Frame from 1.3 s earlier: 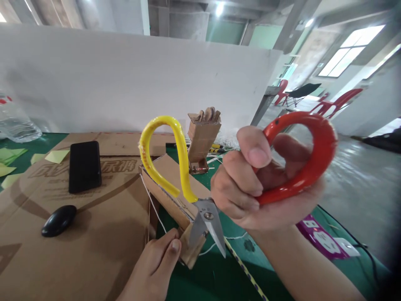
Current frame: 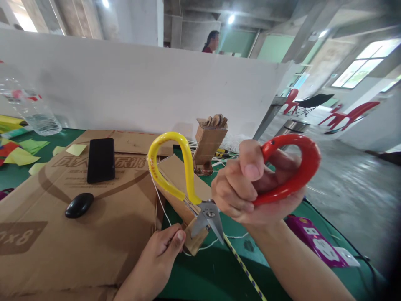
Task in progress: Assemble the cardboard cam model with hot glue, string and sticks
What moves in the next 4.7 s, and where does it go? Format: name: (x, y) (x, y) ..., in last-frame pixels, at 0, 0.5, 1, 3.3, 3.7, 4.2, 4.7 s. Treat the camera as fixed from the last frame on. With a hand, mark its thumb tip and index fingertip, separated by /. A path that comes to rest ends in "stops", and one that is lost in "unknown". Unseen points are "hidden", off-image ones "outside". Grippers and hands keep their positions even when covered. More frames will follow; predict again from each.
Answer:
scissors with red and yellow handles: (214, 205) (210, 206) (209, 209) (364, 267) (318, 243) (329, 235) (337, 234)
long cardboard box with tab and string: (180, 191) (181, 191) (182, 193) (218, 217) (209, 210) (212, 204) (178, 200)
short plain wooden stick: hidden hidden hidden hidden outside (217, 297) (209, 297)
left hand: (185, 228)/(174, 252) (185, 228)/(175, 252) (186, 231)/(177, 254) (259, 273)/outside (239, 241)/(236, 281) (251, 229)/(236, 251) (233, 229)/(220, 256)
right hand: (285, 142)/(274, 181) (283, 150)/(270, 184) (276, 169)/(257, 191) unknown

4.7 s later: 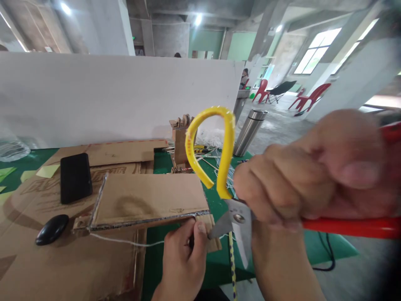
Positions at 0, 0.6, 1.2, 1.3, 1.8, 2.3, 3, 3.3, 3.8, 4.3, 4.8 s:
scissors with red and yellow handles: (243, 209) (190, 203) (194, 202) (195, 201) (204, 202) (196, 208) (188, 215) (189, 213) (191, 213) (190, 214) (200, 213)
long cardboard box with tab and string: (150, 205) (155, 206) (160, 200) (159, 202) (160, 201) (161, 200) (160, 200) (161, 201) (160, 201) (162, 201) (164, 201)
short plain wooden stick: (185, 289) (180, 291) hidden hidden hidden hidden (176, 294) (176, 294) (177, 293) (175, 290) (174, 287)
left hand: (201, 221)/(193, 249) (190, 219)/(192, 240) (191, 221)/(189, 242) (190, 221)/(189, 242) (188, 221)/(187, 242) (191, 221)/(188, 242) (195, 221)/(192, 246) stops
right hand: (360, 126)/(329, 180) (227, 156)/(219, 187) (226, 151)/(214, 176) (232, 150)/(215, 175) (286, 151)/(246, 177) (260, 163)/(228, 185) (218, 192)/(208, 202) (210, 180)/(212, 199) (210, 178)/(208, 200) (210, 173)/(206, 194) (230, 154)/(221, 191)

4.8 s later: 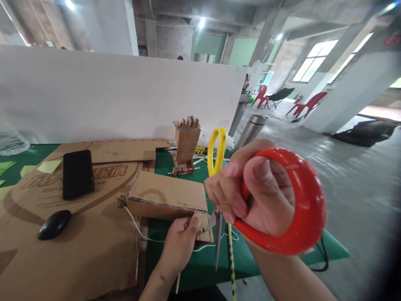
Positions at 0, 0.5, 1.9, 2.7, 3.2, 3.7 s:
scissors with red and yellow handles: (222, 205) (245, 201) (233, 192) (226, 196) (229, 194) hidden
long cardboard box with tab and string: (168, 199) (153, 218) (159, 215) (160, 214) (158, 214) (167, 203)
short plain wooden stick: (178, 283) hidden (199, 287) (199, 286) hidden hidden
left hand: (202, 211)/(196, 233) (198, 209)/(209, 219) (202, 215)/(203, 234) (203, 216)/(206, 231) (204, 216)/(201, 235) (190, 233)/(180, 244)

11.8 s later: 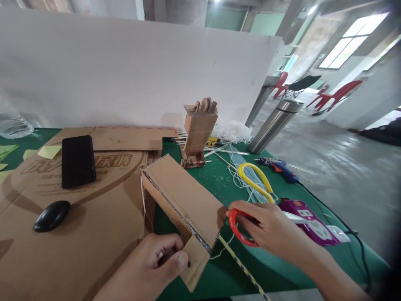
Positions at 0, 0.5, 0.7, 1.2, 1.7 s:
scissors with red and yellow handles: (266, 209) (262, 202) (259, 202) (264, 210) (264, 210)
left hand: (187, 250)/(173, 271) (186, 245)/(165, 269) (181, 233)/(161, 261) (123, 219)/(135, 266) unknown
right hand: (232, 212)/(229, 220) (235, 211)/(233, 213) (234, 212)/(229, 208) (235, 230)/(238, 240) outside

